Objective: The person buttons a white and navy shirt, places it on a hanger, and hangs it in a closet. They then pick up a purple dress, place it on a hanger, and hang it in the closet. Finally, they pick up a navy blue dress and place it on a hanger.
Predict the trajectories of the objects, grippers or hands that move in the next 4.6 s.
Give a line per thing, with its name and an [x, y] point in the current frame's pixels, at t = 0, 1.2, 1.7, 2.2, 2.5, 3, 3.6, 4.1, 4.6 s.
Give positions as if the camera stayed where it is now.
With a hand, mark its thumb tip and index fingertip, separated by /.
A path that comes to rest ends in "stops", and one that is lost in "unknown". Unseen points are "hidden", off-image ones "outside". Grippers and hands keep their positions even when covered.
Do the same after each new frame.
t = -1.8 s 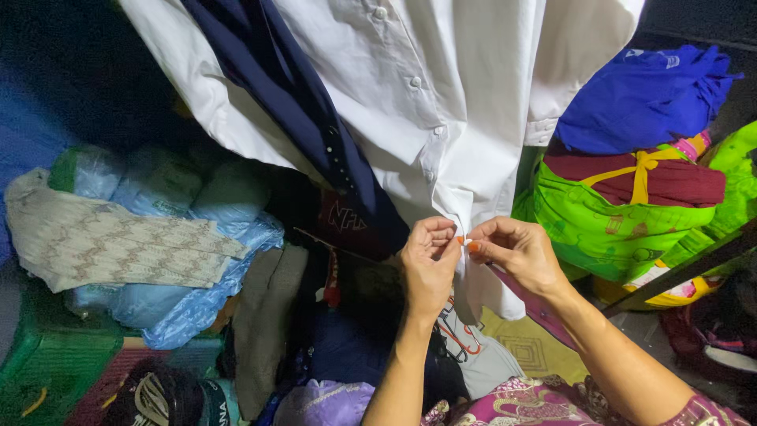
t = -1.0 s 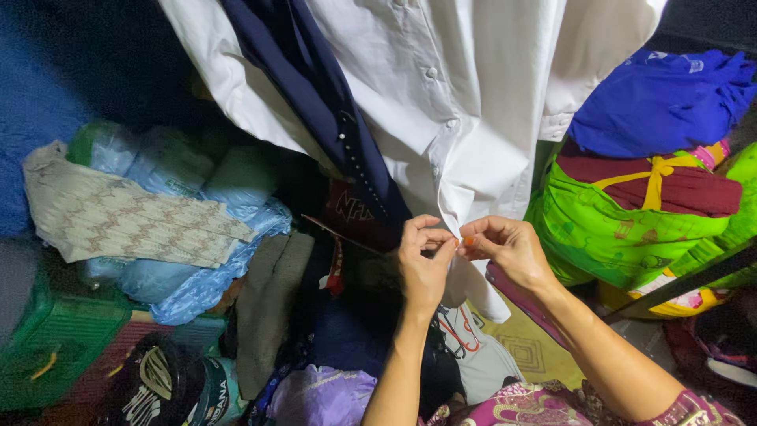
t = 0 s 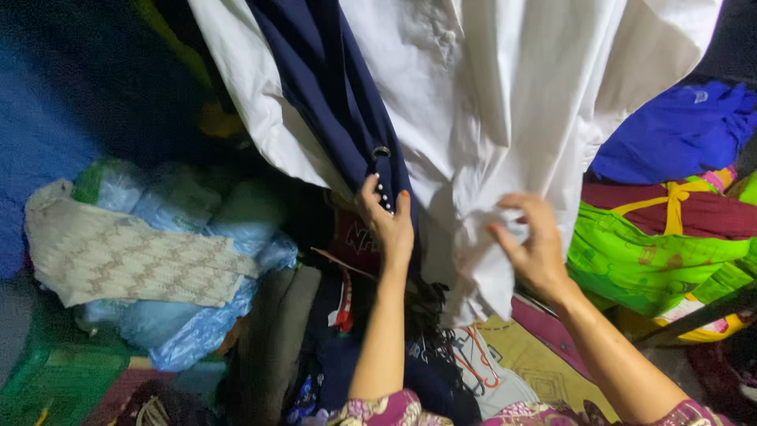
white and navy shirt: [461, 118] [460, 82] [480, 82] [479, 81] [473, 80] [462, 94] [476, 98] [481, 92] [472, 97]
left hand: [405, 191]/[373, 174] [420, 222]/[423, 217] [407, 221]/[400, 214] [416, 210]/[423, 185] [407, 202]/[414, 201] [405, 200]/[392, 186] [423, 229]/[424, 223] [529, 245]/[493, 191] [524, 262]/[495, 232]
right hand: [493, 228]/[502, 204] [494, 224]/[480, 202] [483, 194]/[475, 187] [480, 212]/[469, 211] [460, 228]/[467, 183] [522, 220]/[513, 168] [611, 202]/[608, 197] [532, 261]/[514, 247] [547, 282]/[550, 238]

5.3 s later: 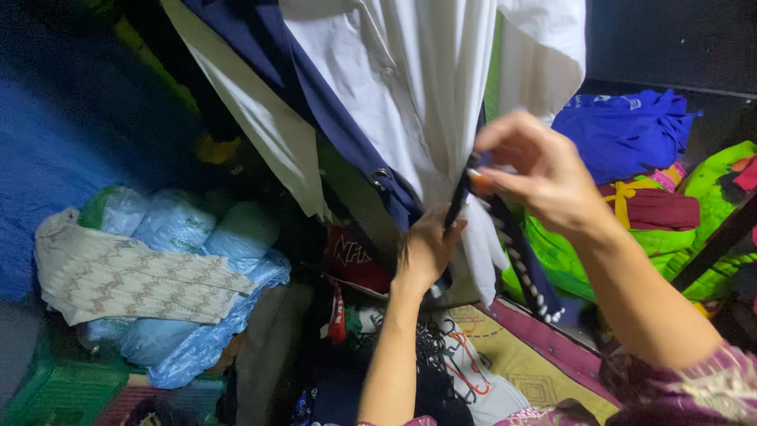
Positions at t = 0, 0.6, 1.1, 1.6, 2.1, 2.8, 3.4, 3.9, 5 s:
left hand: [461, 224]/[456, 204] [438, 213]/[444, 226] [419, 230]/[409, 227] [414, 219]/[404, 211] [428, 228]/[418, 213] [414, 220]/[406, 215] [375, 204]/[369, 198] [413, 240]/[406, 193] [405, 230]/[415, 227]
right hand: [484, 178]/[485, 150] [460, 244]/[471, 227] [463, 139]/[458, 131] [464, 223]/[472, 187] [440, 192]/[414, 185] [449, 256]/[445, 251] [592, 164]/[586, 172] [512, 214]/[508, 215] [432, 217]/[413, 207]

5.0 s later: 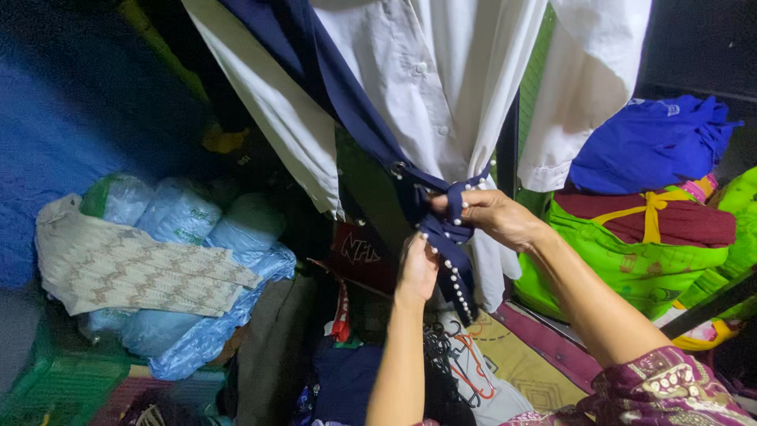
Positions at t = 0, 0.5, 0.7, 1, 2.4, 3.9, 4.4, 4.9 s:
white and navy shirt: [426, 95] [425, 100] [426, 96] [433, 93] outside [480, 141] [654, 165] outside
left hand: [423, 230]/[434, 226] [447, 227]/[449, 225] [440, 237]/[437, 236] [430, 243]/[425, 243] outside [398, 23]/[400, 17] [652, 17]/outside outside
right hand: [457, 218]/[437, 207] [471, 211]/[462, 201] [519, 152]/[509, 140] [567, 136]/[550, 123] outside [605, 36]/[622, 8] outside unknown

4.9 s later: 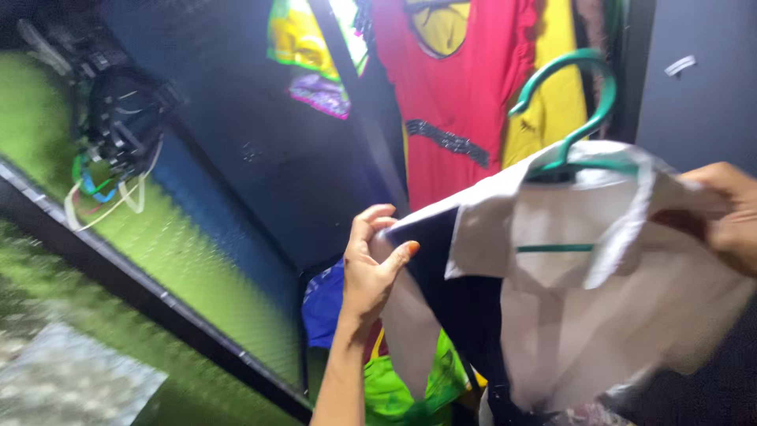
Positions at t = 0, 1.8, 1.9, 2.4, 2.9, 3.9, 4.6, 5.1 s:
white and navy shirt: [568, 302] [523, 155] [523, 160] [507, 175] [500, 204] hidden hidden hidden
left hand: [417, 250]/[394, 217] [471, 253]/[460, 239] [454, 265]/[446, 250] [479, 299]/[461, 254] [518, 362]/[498, 309] outside outside outside
right hand: [637, 217]/[643, 186] [527, 119]/[527, 105] [528, 154]/[526, 139] [521, 205]/[515, 207] [521, 283]/[504, 270] outside outside outside

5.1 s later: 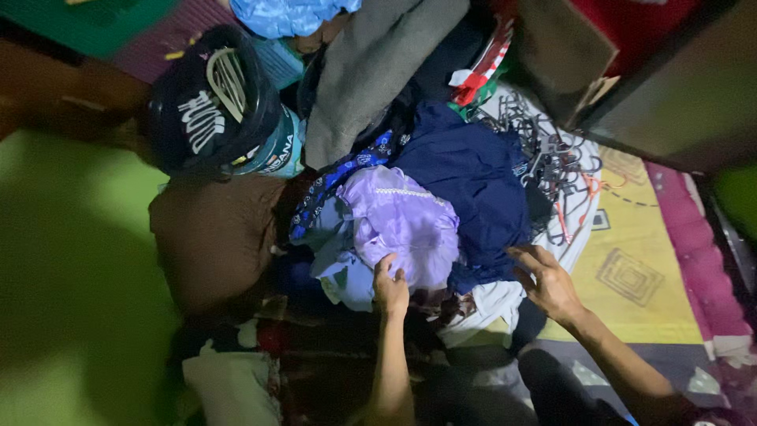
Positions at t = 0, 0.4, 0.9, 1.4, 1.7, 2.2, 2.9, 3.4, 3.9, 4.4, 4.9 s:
purple dress: [402, 225] [421, 222] [446, 235] [466, 262] [488, 253] [494, 267] [483, 267] [487, 278] [483, 283] [493, 285] [488, 279]
left hand: [400, 270]/[394, 256] [417, 246]/[407, 235] [434, 199]/[412, 192] [455, 225]/[456, 217] [435, 234]/[434, 226] [440, 234]/[448, 226] [469, 261]/[468, 258] [481, 235]/[483, 229] [468, 237]/[474, 221] [476, 254]/[470, 226] [463, 239]/[450, 221]
right hand: [515, 273]/[508, 251] [496, 238]/[491, 221] [464, 221]/[460, 199] [474, 256]/[464, 235] [570, 205]/[570, 204] [545, 232]/[543, 216] [518, 233]/[527, 217] [509, 249]/[509, 234] [541, 226]/[539, 222] [559, 216]/[561, 207] [544, 215]/[552, 203]

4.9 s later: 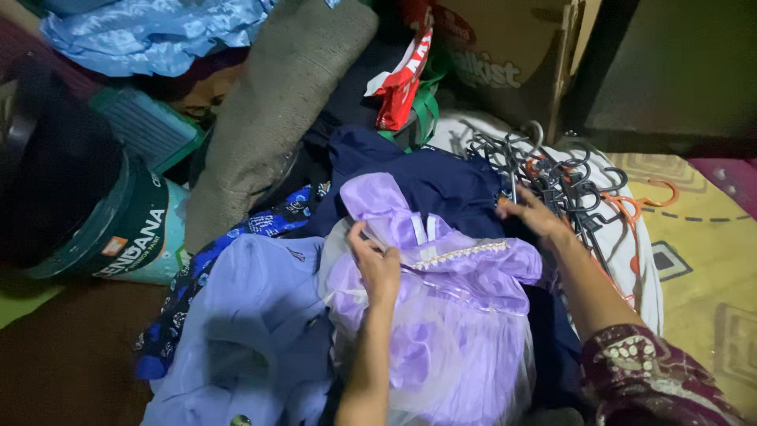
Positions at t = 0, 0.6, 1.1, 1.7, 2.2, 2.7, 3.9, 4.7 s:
purple dress: [438, 302] [453, 309] [459, 308] [453, 309] [454, 315] [463, 319] [458, 308] [438, 317]
gray plastic hanger: [520, 172] [539, 114] [490, 138] [549, 107] [515, 137] [503, 132] [517, 202] [538, 150]
left hand: [392, 251]/[363, 225] [406, 238]/[394, 239] [415, 235]/[395, 234] [402, 212]/[405, 202] [370, 245]/[364, 238] [467, 277]/[454, 270] [375, 210]/[371, 214] [371, 235]/[364, 167]
right hand: [503, 201]/[512, 186] [559, 134]/[548, 136] [541, 157]/[519, 150] [611, 118]/[616, 100] [561, 151]/[563, 148] [542, 145]/[552, 133] [510, 173]/[517, 169] [604, 155]/[591, 147]

